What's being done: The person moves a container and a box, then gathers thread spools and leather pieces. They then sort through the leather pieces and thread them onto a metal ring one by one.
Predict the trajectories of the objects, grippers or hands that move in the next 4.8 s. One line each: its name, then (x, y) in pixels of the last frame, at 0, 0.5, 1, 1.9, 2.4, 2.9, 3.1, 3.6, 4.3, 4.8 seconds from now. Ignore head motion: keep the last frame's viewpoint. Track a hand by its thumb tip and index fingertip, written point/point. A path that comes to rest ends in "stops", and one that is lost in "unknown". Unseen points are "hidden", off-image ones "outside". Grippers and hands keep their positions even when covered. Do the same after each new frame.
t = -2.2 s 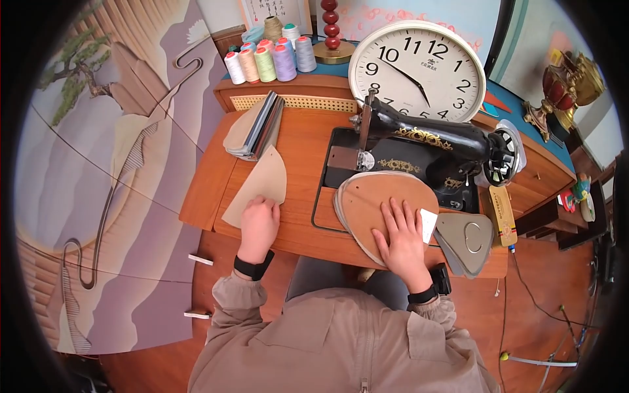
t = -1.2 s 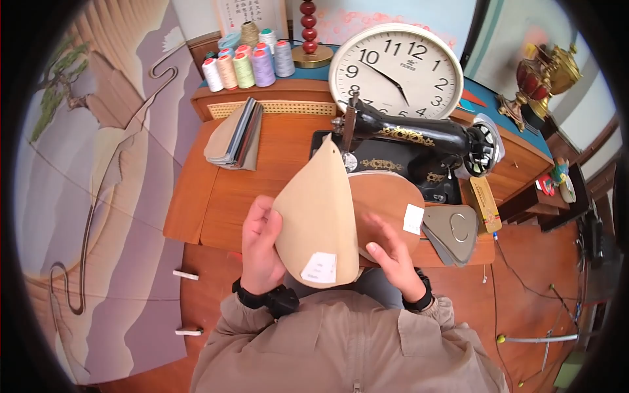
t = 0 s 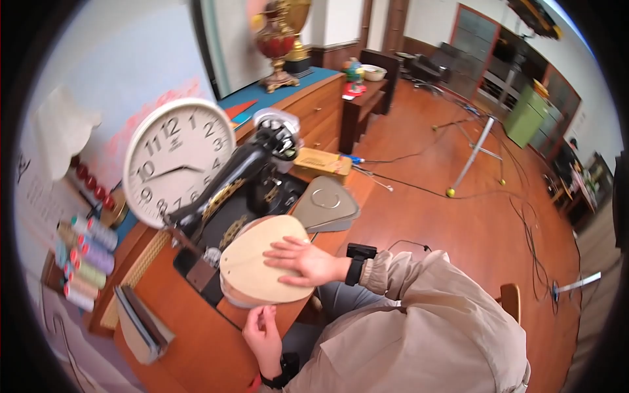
left hand: (266, 308)/(269, 309) (279, 313)/(277, 312) (272, 312)/(273, 316) (261, 312)/(263, 311) (262, 309)/(265, 310) (268, 308)/(268, 312) stops
right hand: (284, 279)/(267, 262) (286, 278)/(272, 262) (288, 279)/(274, 262) (490, 260)/(484, 260) (386, 273)/(379, 270) (312, 275)/(302, 253) (310, 269)/(299, 250) stops

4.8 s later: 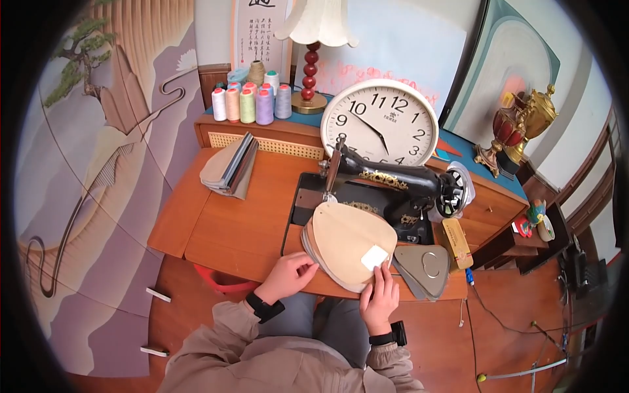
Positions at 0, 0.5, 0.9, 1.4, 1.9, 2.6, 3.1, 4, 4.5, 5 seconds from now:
beige leather piece: (353, 242) (353, 242) (352, 241) (351, 246) (248, 220) (245, 217) (337, 282) (346, 264) (347, 265) (345, 272)
stack of oval leather pieces: (349, 248) (349, 248) (349, 247) (347, 252) (248, 229) stops
left hand: (317, 266)/(312, 266) (311, 253)/(306, 246) (320, 234)/(297, 220) (319, 243)/(310, 232) (218, 229)/(208, 222) (257, 253)/(256, 251) (334, 322)/(339, 305) (307, 265)/(303, 252) (307, 266)/(305, 254) (302, 269)/(304, 256)
right hand: (372, 285)/(379, 268) (370, 286)/(379, 267) (370, 285)/(379, 267) (371, 287)/(378, 269) (345, 281)/(345, 270) (344, 284)/(342, 273) (371, 300)/(368, 288) (385, 269)/(389, 279) (385, 273)/(388, 277) (381, 283)/(387, 287)

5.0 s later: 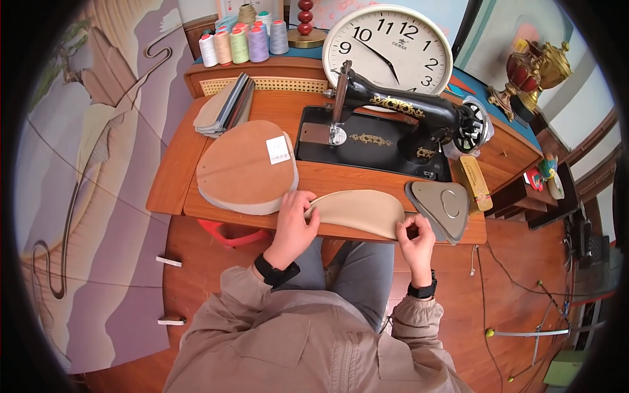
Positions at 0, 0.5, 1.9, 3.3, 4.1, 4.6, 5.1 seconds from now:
left hand: (312, 209)/(313, 194) (354, 246)/(362, 219) (366, 243)/(377, 217) (329, 241)/(337, 213) (328, 242)/(339, 216) (334, 230)/(334, 214) (328, 212)/(339, 202)
right hand: (399, 223)/(406, 228) (401, 226)/(406, 227) (398, 222)/(405, 228) (376, 250)/(392, 222) (386, 254)/(393, 233) (369, 240)/(374, 225) (391, 223)/(385, 208)

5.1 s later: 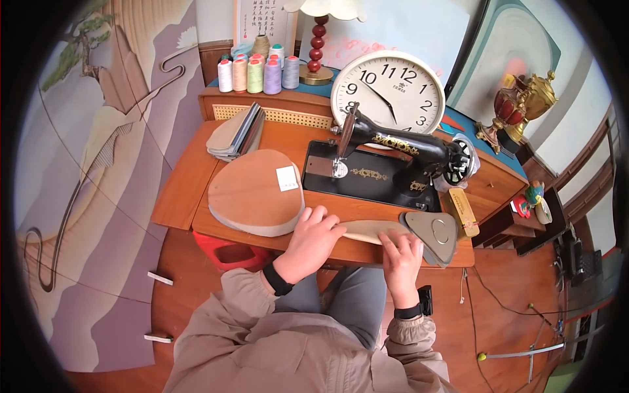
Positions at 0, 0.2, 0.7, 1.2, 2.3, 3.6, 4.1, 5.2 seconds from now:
beige leather piece: (368, 231) (378, 226) (387, 186) stops
brown leather piece: (255, 189) (255, 189) (255, 189) (252, 188) (362, 229) (397, 165) (372, 198) (372, 198)
left hand: (334, 236)/(343, 227) (338, 232)/(347, 220) (345, 224)/(346, 202) (284, 222)/(277, 203) (331, 231)/(332, 218) (369, 177)/(378, 162) (317, 231)/(314, 205) (269, 236)/(273, 220)
right hand: (388, 246)/(384, 233) (394, 244)/(389, 227) (380, 234)/(380, 223) (379, 232)/(379, 221) (391, 237)/(399, 225) (414, 235)/(413, 231) (409, 237)/(407, 236) (402, 238)/(400, 237)

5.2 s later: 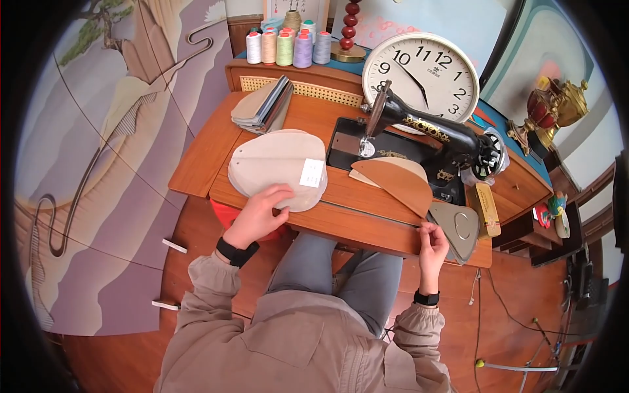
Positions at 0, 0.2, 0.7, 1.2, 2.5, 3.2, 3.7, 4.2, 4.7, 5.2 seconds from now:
light greige leather piece: (276, 168) (277, 168) (360, 217) (374, 222) (380, 211) (382, 211) (392, 195) (406, 178) (404, 184) (404, 184)
left hand: (287, 209)/(293, 194) (282, 202)/(289, 188) (370, 252)/(375, 246) (356, 237)/(357, 229) (356, 247)/(363, 224) (364, 245)/(376, 220) (363, 210)/(361, 205) (396, 186)/(397, 179) (307, 210)/(305, 187) (286, 209)/(300, 189)
right hand: (423, 228)/(422, 226) (422, 229)/(421, 227) (420, 231)/(420, 220) (416, 231)/(410, 228) (409, 233)/(412, 237) (420, 228)/(426, 216) (424, 228)/(428, 218) unknown

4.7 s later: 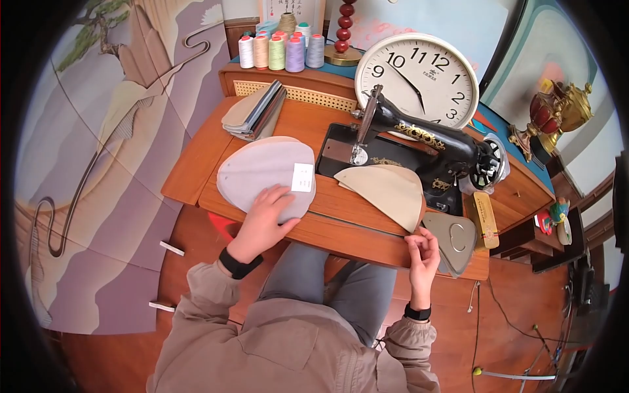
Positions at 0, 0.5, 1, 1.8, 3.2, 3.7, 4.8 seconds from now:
lavender leather piece: (265, 179) (265, 178) (319, 200) (379, 232) (387, 177) stops
dusty pink leather piece: hidden hidden (263, 172) (263, 172) (263, 172) (265, 175) (367, 228)
left hand: (294, 220)/(292, 196) (272, 219)/(286, 200) (330, 232)/(336, 230) (359, 231)/(358, 226) (308, 206)/(307, 183) (284, 216)/(287, 204) (384, 227)/(389, 222)
right hand: (412, 240)/(418, 228) (411, 239)/(418, 229) (413, 239)/(417, 229) (415, 243)/(406, 237) (422, 242)/(430, 228) (419, 241)/(424, 231) (406, 251)/(405, 243)

